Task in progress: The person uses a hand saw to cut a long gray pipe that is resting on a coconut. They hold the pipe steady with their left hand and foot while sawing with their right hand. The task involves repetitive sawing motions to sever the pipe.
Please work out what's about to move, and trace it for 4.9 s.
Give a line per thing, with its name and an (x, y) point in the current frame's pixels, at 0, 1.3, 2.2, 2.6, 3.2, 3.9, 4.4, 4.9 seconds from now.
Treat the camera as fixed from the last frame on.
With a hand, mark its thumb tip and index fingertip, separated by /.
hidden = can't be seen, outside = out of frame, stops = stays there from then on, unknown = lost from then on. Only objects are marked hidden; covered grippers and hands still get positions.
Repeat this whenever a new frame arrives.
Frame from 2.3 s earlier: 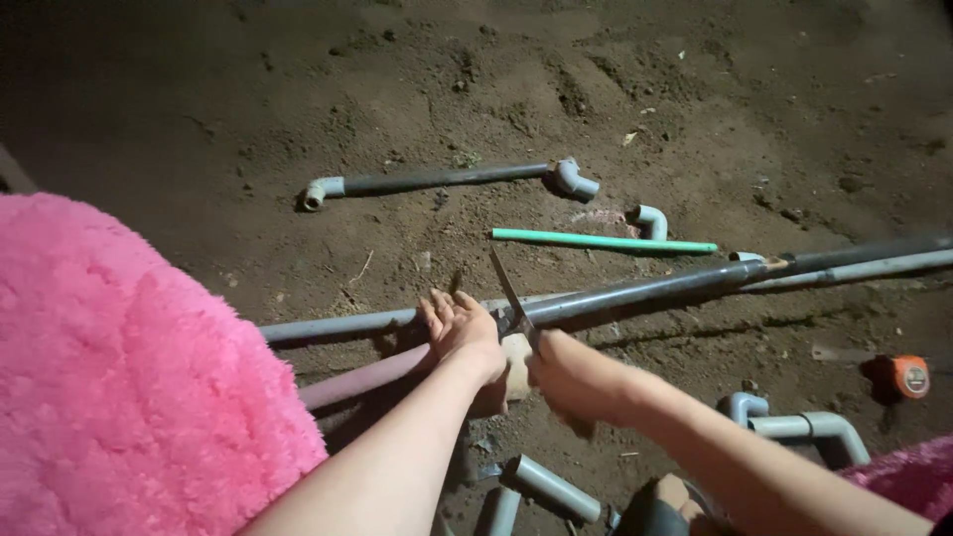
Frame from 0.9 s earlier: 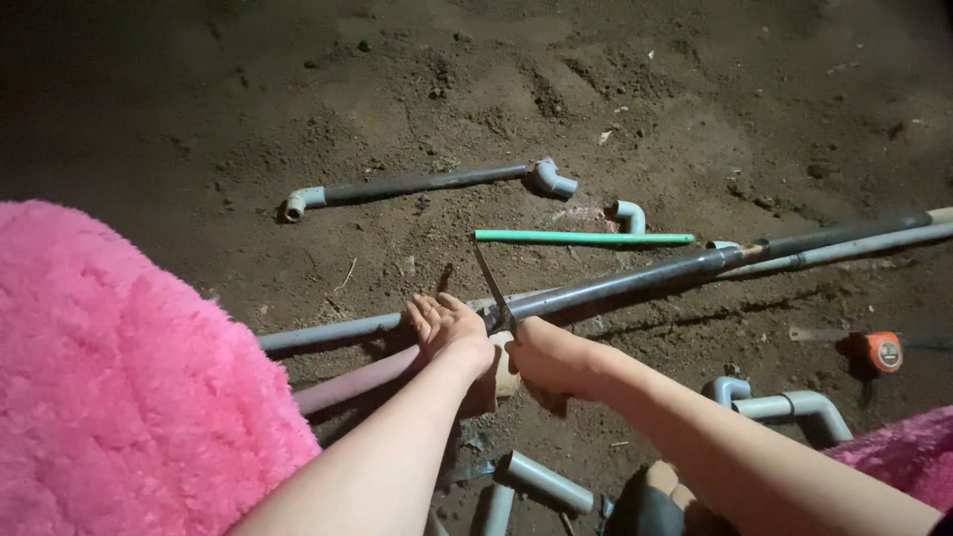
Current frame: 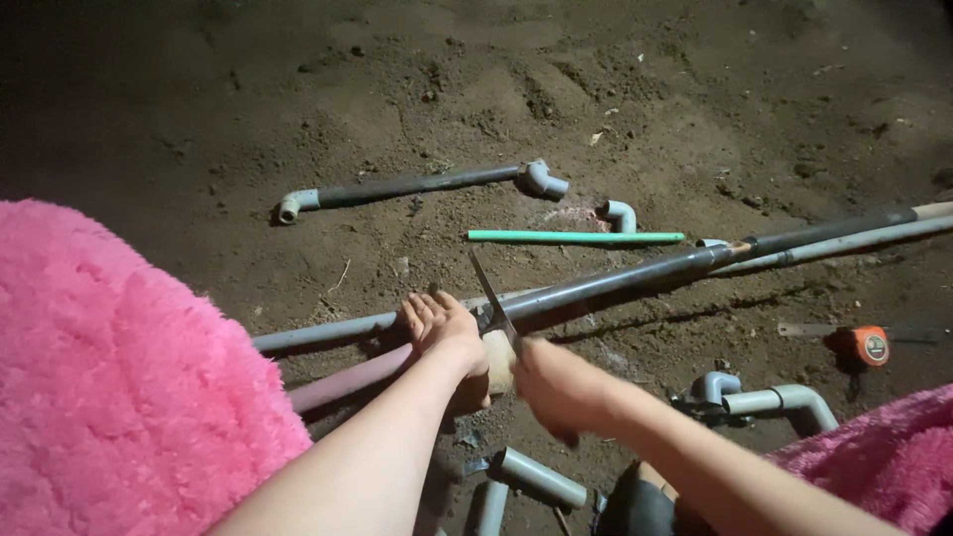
narrow-bladed hand saw: (509, 331) (511, 328) (559, 386) (501, 318) (503, 317) (500, 316) (528, 353) (547, 387)
left hand: (466, 365)/(433, 293) (472, 365)/(436, 296) (481, 389)/(439, 293) (457, 327)/(433, 294) (451, 305)/(436, 289) (462, 338)/(433, 295) (474, 353)/(440, 291) (483, 362)/(442, 293)
right hand: (534, 398)/(519, 408) (536, 377)/(535, 373) (589, 434)/(584, 435) (547, 388)/(533, 391) (530, 370)/(526, 382) (540, 395)/(549, 388) (546, 409)/(555, 402) (565, 441)/(570, 436)

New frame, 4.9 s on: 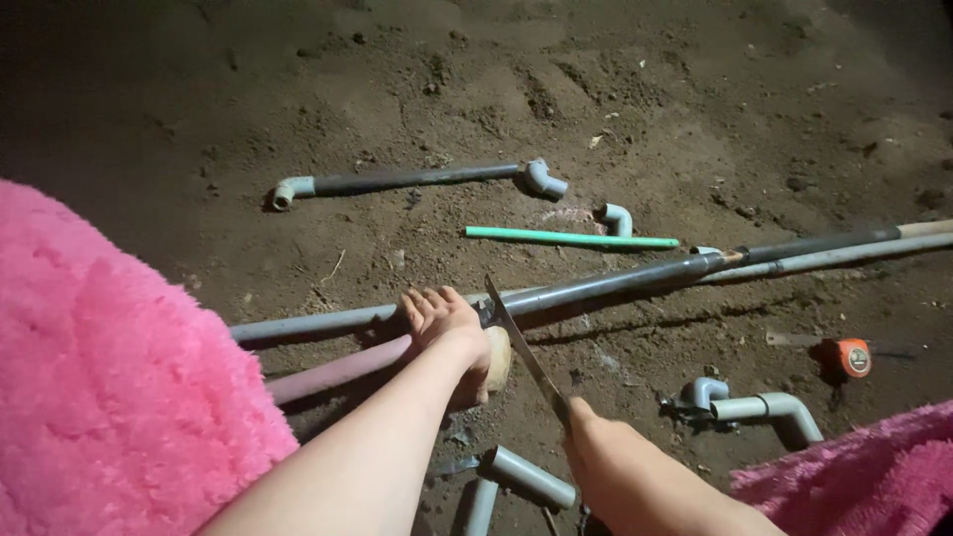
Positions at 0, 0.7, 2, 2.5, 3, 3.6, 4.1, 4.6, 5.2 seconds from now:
narrow-bladed hand saw: (546, 387) (548, 387) (511, 322) (506, 317) (542, 385) (543, 388) (505, 318) (518, 339) (543, 384)
left hand: (478, 360)/(439, 288) (480, 369)/(436, 288) (462, 322)/(437, 289) (463, 338)/(439, 287) (478, 374)/(437, 289) (476, 369)/(437, 288) (447, 305)/(437, 284) (475, 370)/(436, 285) (471, 327)/(438, 285)
right hand: (563, 442)/(568, 437) (577, 462)/(571, 446) (533, 388)/(536, 396) (527, 372)/(530, 386) (554, 436)/(558, 442) (565, 450)/(571, 450) (520, 366)/(518, 382) (529, 386)/(533, 400) (557, 441)/(565, 445)

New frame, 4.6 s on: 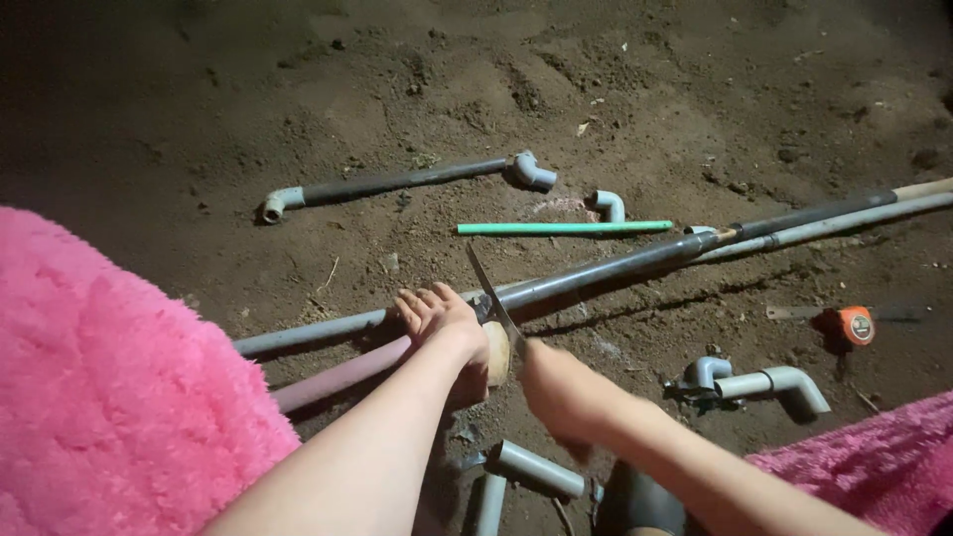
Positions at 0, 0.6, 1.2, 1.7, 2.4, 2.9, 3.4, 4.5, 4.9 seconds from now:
narrow-bladed hand saw: (512, 332) (540, 375) (550, 393) (510, 331) (513, 336) (507, 322) (546, 384) (497, 310) (547, 382)
left hand: (475, 367)/(430, 284) (469, 324)/(434, 285) (468, 335)/(433, 289) (475, 356)/(433, 285) (459, 310)/(435, 284) (464, 322)/(435, 286) (480, 381)/(434, 285) (462, 336)/(430, 292) (470, 327)/(435, 287)
right hand: (525, 377)/(531, 391) (557, 430)/(565, 433) (570, 455)/(587, 454) (532, 391)/(537, 403) (526, 394)/(511, 384) (537, 377)/(528, 383) (567, 448)/(577, 453) (527, 399)/(524, 384) (570, 439)/(580, 443)

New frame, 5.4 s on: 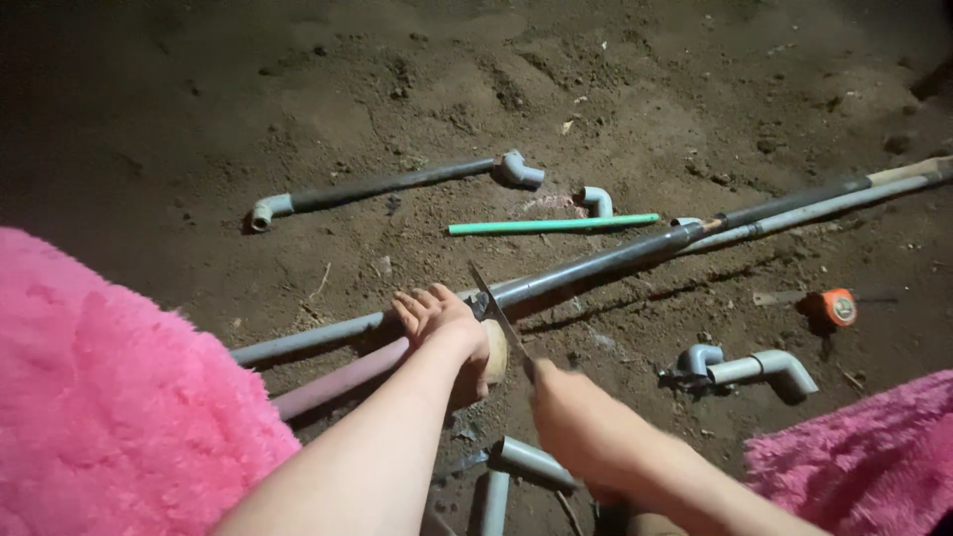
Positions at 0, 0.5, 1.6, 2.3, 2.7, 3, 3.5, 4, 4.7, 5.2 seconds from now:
narrow-bladed hand saw: (517, 347) (495, 309) (539, 346) (542, 359) (493, 308) (536, 357) (495, 306) (509, 322) (527, 352) (515, 346)
left hand: (472, 350)/(431, 287) (470, 344)/(427, 288) (473, 349)/(437, 284) (478, 335)/(429, 283) (466, 341)/(425, 290) (480, 365)/(431, 286) (470, 333)/(427, 285) (471, 340)/(431, 287) (469, 333)/(436, 284) (451, 306)/(435, 284)
right hand: (551, 404)/(539, 403) (504, 372)/(512, 364) (564, 397)/(579, 408) (614, 447)/(616, 441) (556, 396)/(546, 368) (553, 399)/(561, 406) (537, 396)/(542, 392) (546, 403)/(540, 397) (543, 396)/(549, 411) (542, 394)/(519, 390)

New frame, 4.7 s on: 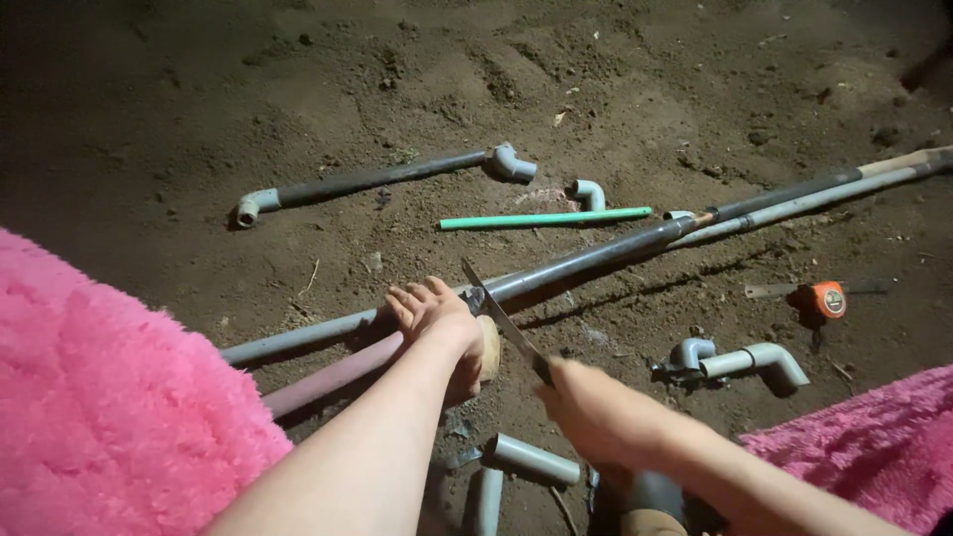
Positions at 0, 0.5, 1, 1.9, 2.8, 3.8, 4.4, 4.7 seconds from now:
narrow-bladed hand saw: (523, 345) (511, 340) (517, 377) (522, 344) (515, 339) (501, 318) (504, 322) (489, 305)
left hand: (463, 326)/(429, 277) (445, 299)/(428, 277) (465, 338)/(429, 277) (463, 335)/(424, 274) (469, 353)/(427, 278) (456, 339)/(423, 279) (454, 334)/(422, 281) (456, 341)/(422, 282)
right hand: (539, 390)/(545, 405) (538, 388)/(514, 384) (544, 443)/(545, 451) (563, 410)/(569, 418) (539, 389)/(540, 394) (524, 382)/(526, 385) (546, 408)/(549, 413) (536, 404)/(542, 409)

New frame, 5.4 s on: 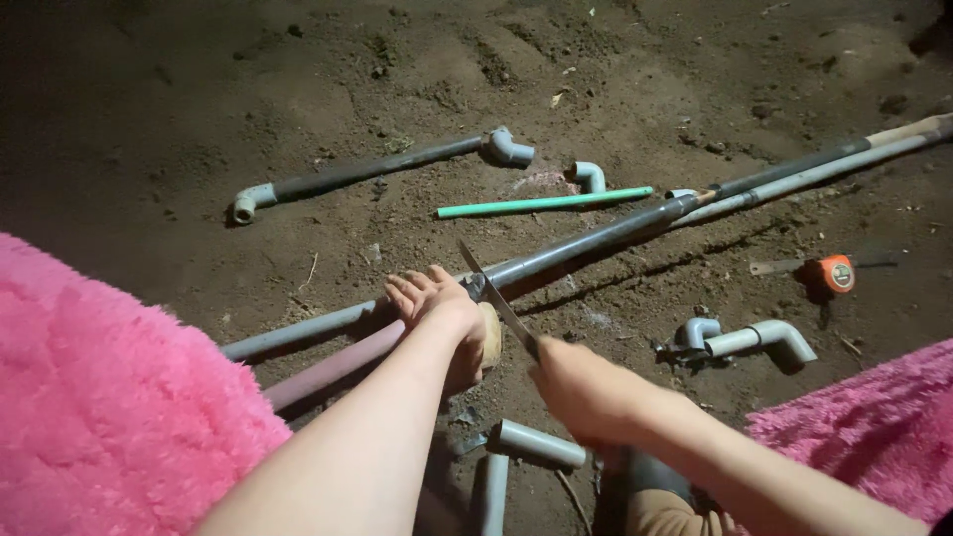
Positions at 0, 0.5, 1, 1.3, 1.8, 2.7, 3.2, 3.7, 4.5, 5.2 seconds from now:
narrow-bladed hand saw: (517, 328) (495, 298) (542, 380) (554, 356) (487, 289) (506, 312) (499, 295) (522, 327) (539, 349) (508, 313)
left hand: (452, 290)/(430, 269) (456, 316)/(427, 270) (465, 319)/(429, 269) (469, 339)/(428, 268) (462, 313)/(419, 271) (469, 319)/(428, 265) (461, 311)/(429, 265) (476, 351)/(427, 265) stops
right hand: (534, 375)/(540, 381) (513, 345)/(513, 358) (575, 445)/(587, 450) (579, 421)/(600, 435) (527, 364)/(530, 344) (546, 361)/(511, 311) (541, 334)/(497, 291) (564, 379)/(528, 323) (627, 466)/(559, 351) (560, 377)/(516, 311)

